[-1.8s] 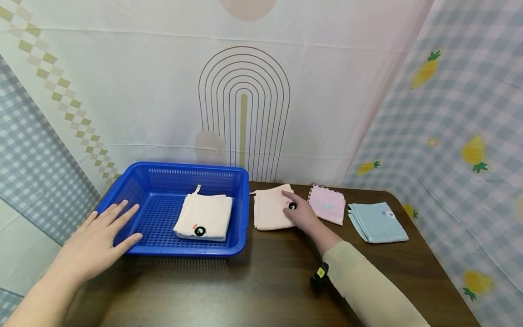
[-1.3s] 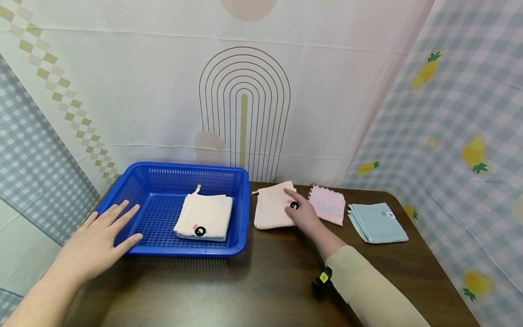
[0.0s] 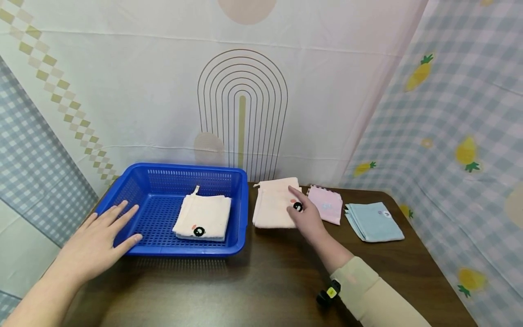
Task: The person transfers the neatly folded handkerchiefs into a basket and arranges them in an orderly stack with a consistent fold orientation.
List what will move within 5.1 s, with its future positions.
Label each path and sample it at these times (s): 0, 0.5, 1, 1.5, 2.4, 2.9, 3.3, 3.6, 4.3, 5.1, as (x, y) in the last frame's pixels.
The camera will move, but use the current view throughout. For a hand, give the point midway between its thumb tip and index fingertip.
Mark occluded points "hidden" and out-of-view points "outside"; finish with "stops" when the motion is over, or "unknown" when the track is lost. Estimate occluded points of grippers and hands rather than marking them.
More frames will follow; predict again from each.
pale peach handkerchief with black emblem: (277, 203) (279, 201) (278, 198) (276, 197) (260, 196) (249, 199) (240, 200) (235, 201) (226, 201) (214, 201)
right hand: (290, 195) (293, 193) (293, 191) (291, 189) (275, 188) (264, 191) (256, 193) (250, 193) (240, 193) (227, 192)

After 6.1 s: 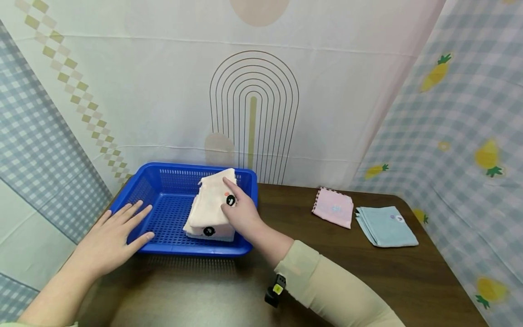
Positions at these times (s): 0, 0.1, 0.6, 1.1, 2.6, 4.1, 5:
pale peach handkerchief with black emblem: (213, 200) (212, 200) (207, 200) (204, 202) (207, 210) (211, 213) (211, 213)
right hand: (225, 190) (224, 190) (218, 190) (213, 193) (217, 202) (221, 196) (242, 206)

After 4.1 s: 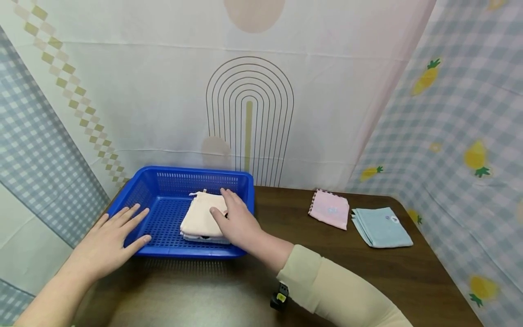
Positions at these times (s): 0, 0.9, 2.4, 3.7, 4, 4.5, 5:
right hand: (218, 198) (239, 208) (286, 209) (314, 205) (320, 205) (328, 204) (331, 204)

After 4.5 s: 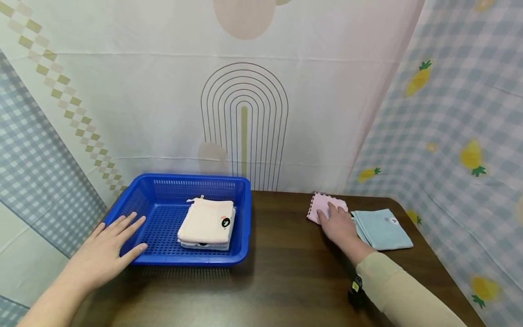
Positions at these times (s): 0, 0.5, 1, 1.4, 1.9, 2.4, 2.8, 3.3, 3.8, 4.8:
right hand: (327, 207) (330, 206) (333, 207) (333, 209) (333, 207) (333, 206) (335, 206) (337, 206) (338, 205) (331, 201)

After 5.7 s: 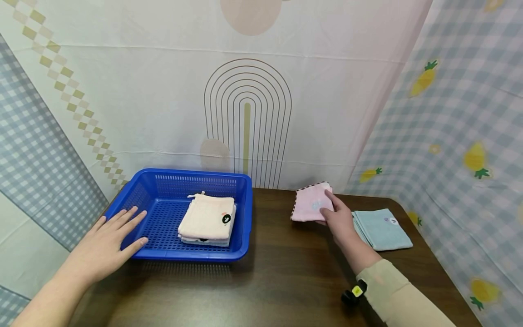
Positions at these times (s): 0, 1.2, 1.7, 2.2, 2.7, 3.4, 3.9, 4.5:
pink handkerchief with scalloped trim: (312, 203) (291, 194) (278, 192) (263, 191) (244, 195) (225, 198) (214, 199) (207, 202)
right hand: (326, 199) (306, 192) (293, 188) (277, 187) (258, 190) (239, 194) (228, 194) (220, 196)

